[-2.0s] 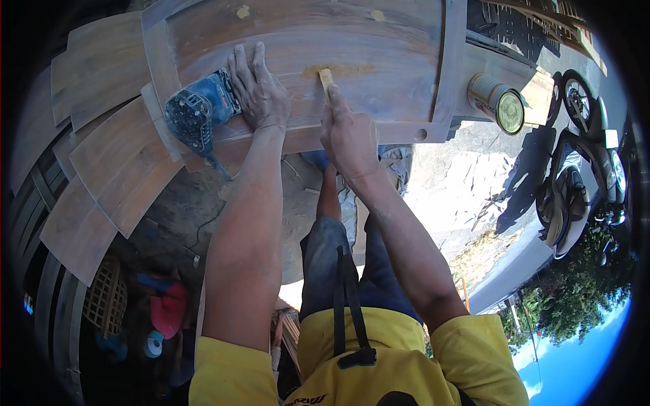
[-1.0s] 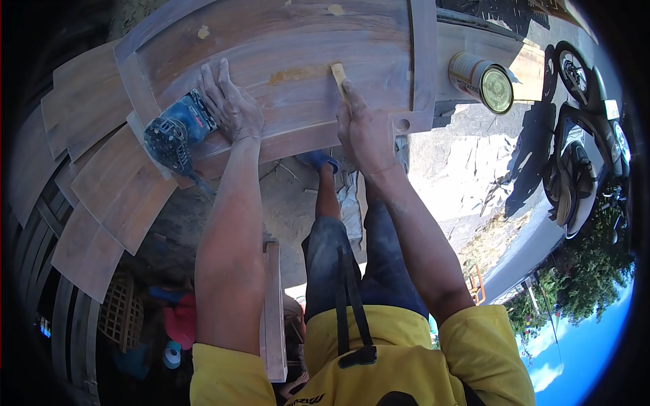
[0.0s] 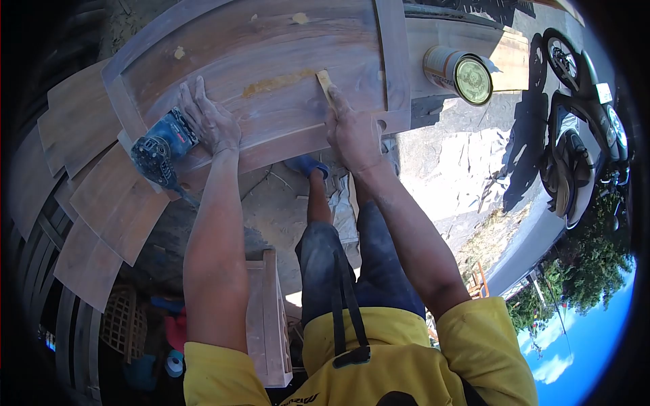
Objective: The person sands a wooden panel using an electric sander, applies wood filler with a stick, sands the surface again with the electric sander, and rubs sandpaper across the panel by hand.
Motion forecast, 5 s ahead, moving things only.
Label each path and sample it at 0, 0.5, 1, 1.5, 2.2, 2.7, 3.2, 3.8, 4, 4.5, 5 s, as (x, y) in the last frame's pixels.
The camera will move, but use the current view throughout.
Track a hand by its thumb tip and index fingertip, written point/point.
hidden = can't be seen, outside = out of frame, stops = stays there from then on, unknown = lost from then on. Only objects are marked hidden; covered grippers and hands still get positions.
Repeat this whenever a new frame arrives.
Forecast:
flat wooden filler stick: (333, 99) (290, 130) (250, 133) (238, 126) (229, 135) (234, 133) (263, 123) (376, 198) (477, 178) (507, 112) (515, 111)
left hand: (213, 101)/(201, 76) (126, 133)/(110, 114) (134, 137)/(119, 128) (134, 136)/(120, 127) unknown
right hand: (330, 114)/(333, 92) (289, 146)/(288, 113) (251, 145)/(250, 116) (238, 143)/(238, 112) (226, 146)/(227, 114) (235, 147)/(234, 113) (257, 132)/(262, 100) (369, 179)/(357, 149) (490, 159)/(473, 133) (509, 107)/(507, 98) (497, 120)/(496, 104)

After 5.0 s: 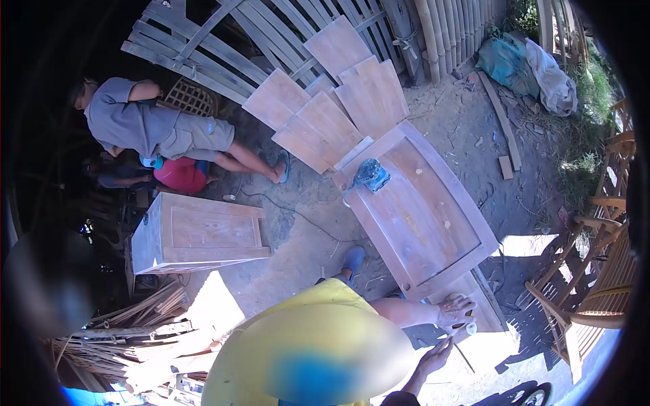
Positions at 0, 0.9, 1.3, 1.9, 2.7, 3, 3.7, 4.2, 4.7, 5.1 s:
blue electric sander: (371, 175) (371, 175) (371, 175) (371, 175) (371, 175) (371, 175) (371, 175) (371, 175) (378, 177) (438, 251)
flat wooden filler stick: (457, 349) (441, 371) (461, 350) (461, 308) hidden hidden hidden (462, 316) stops
left hand: (452, 333)/(474, 319) (454, 326)/(475, 319) (456, 330)/(476, 325) (329, 291)/(333, 268) (280, 240)/(284, 242) (153, 172)/(169, 169) (67, 263)/(68, 269) (310, 158)/(313, 155) (374, 156)/(376, 141) (374, 157)/(376, 141)
right hand: (445, 341)/(453, 338) (436, 377)/(443, 373) (459, 352)/(462, 352) (462, 309)/(475, 305) (410, 283)/(420, 280) (380, 295)/(388, 297) (420, 299)/(423, 300) (352, 182)/(385, 180) (368, 174)/(391, 173) (431, 243)/(452, 250)

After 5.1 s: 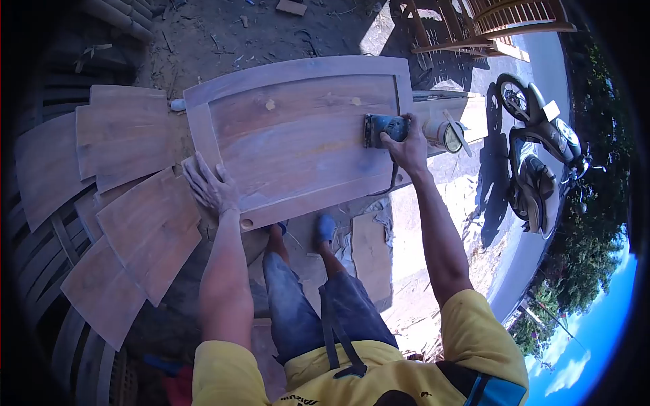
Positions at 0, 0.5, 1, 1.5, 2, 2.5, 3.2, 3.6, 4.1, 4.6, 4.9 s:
blue electric sander: (387, 129) (320, 102) (321, 107) (322, 118) (362, 105) (273, 112) (338, 89) (239, 107) (352, 90) (380, 85) (312, 91)
right hand: (384, 134)/(404, 115) (314, 107)/(335, 78) (320, 116)/(334, 82) (323, 128)/(336, 95) (360, 105)/(384, 81) (266, 128)/(279, 87) (337, 86)/(358, 62) (227, 120)/(239, 80) (351, 92)/(367, 62) (377, 86)/(398, 64) (307, 92)/(330, 59)

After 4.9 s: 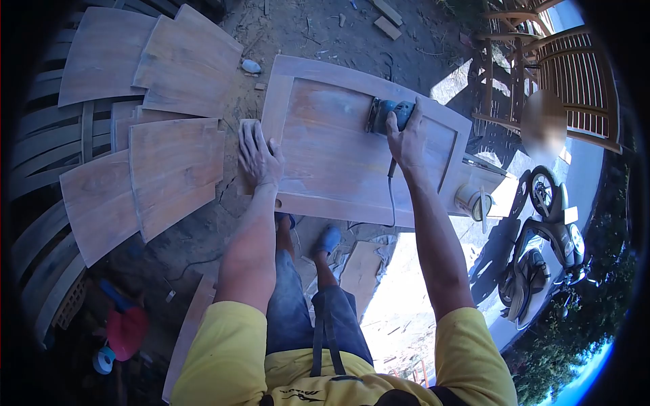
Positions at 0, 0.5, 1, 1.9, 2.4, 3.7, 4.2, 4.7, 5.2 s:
blue electric sander: (390, 116) (303, 93) (303, 114) (294, 125) (299, 130) (371, 117) (388, 127) (413, 159) (444, 151)
right hand: (389, 115)/(420, 97) (295, 93)/(332, 66) (299, 118)/(331, 86) (318, 144)/(292, 111) (306, 148)/(306, 109) (365, 123)/(396, 107) (386, 135)/(412, 117) (410, 168)/(434, 149) (442, 154)/(463, 148)

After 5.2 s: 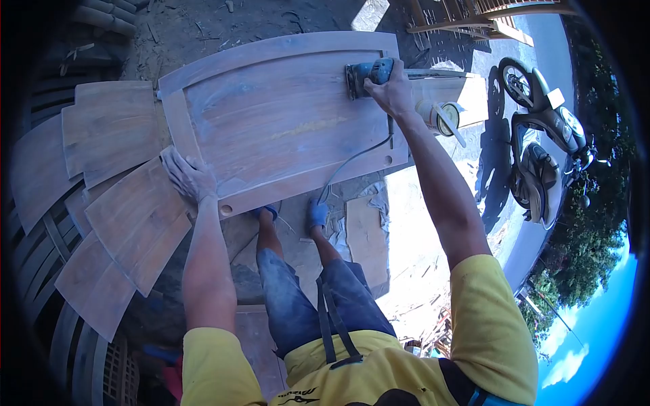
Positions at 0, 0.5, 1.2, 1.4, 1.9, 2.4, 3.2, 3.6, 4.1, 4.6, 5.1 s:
blue electric sander: (369, 76) (379, 119) (324, 144) (376, 137) (365, 112) (246, 148) (247, 139) (361, 109) (264, 149) (375, 125) (336, 93)
right hand: (368, 80)/(389, 63) (376, 124)/(399, 104) (321, 158)/(345, 129) (372, 142)/(396, 119) (363, 116)/(392, 95) (245, 170)/(244, 128) (248, 159)/(249, 117) (356, 110)/(387, 93) (262, 172)/(263, 131) (399, 124)/(390, 124) (334, 94)/(366, 79)

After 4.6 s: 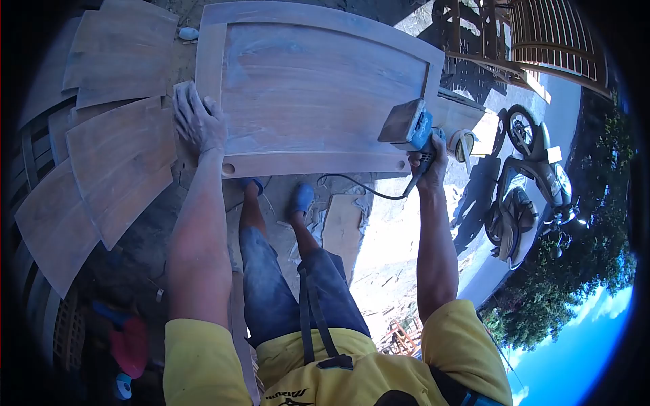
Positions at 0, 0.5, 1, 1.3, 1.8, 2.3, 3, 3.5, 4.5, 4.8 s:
blue electric sander: (410, 128) (382, 86) (258, 44) (249, 70) (227, 98) (273, 37) (407, 82) (353, 129) (397, 81) (355, 54)
left hand: (208, 97)/(192, 81) (208, 98)/(190, 82) (207, 98)/(188, 81) (205, 100)/(187, 83) (203, 102)/(187, 83) (215, 95)/(189, 81) (221, 94)/(193, 80) (222, 92)/(194, 80) (217, 93)/(188, 82) (214, 96)/(190, 82)
right hand: (435, 134)/(424, 131) (382, 86)/(415, 83) (250, 52)/(290, 13) (267, 80)/(238, 43) (255, 116)/(216, 84) (261, 49)/(300, 21) (406, 88)/(432, 69) (348, 145)/(377, 117) (394, 80)/(423, 75) (351, 54)/(387, 46)

